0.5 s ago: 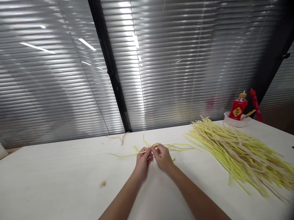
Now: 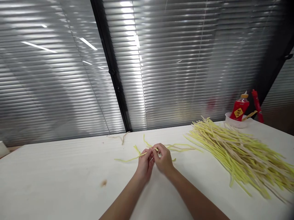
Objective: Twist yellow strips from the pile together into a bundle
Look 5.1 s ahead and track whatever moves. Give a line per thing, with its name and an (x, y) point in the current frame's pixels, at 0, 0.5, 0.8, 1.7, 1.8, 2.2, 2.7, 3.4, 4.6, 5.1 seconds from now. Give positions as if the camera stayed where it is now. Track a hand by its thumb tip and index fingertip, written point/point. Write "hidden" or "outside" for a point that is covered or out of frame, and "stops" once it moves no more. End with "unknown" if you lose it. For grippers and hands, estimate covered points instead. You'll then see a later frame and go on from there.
yellow strip bundle: (145, 153) (151, 146) (153, 144) (151, 151) (151, 150) (151, 151) (151, 151) (151, 152) (146, 154) (146, 155)
left hand: (152, 149)/(151, 154) (138, 144)/(140, 146) (136, 144)/(138, 145) (151, 147)/(154, 150) (151, 147)/(153, 152) (147, 145)/(150, 144) (149, 146)/(152, 145) (151, 147)/(153, 150) (141, 144)/(142, 145) (138, 142)/(138, 144)
right hand: (154, 150)/(152, 151) (163, 143)/(161, 145) (168, 140)/(167, 142) (152, 151)/(153, 158) (152, 151)/(151, 158) (150, 155)/(150, 160) (152, 152)/(155, 161) (151, 155)/(155, 162) (149, 160)/(148, 162) (150, 160)/(155, 164)

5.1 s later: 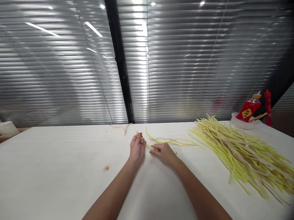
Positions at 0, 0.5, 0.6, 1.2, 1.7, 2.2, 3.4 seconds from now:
left hand: (140, 133)/(140, 135) (139, 132)/(139, 135) (139, 132)/(139, 135) (138, 132)/(137, 133) (138, 132)/(137, 134) (144, 134)/(145, 135) (154, 141)/(157, 142)
right hand: (151, 151)/(155, 156) (150, 151)/(156, 157) (150, 151)/(155, 157) (150, 150)/(155, 156) (151, 149)/(151, 154) (154, 142)/(154, 142) (156, 142)/(153, 141)

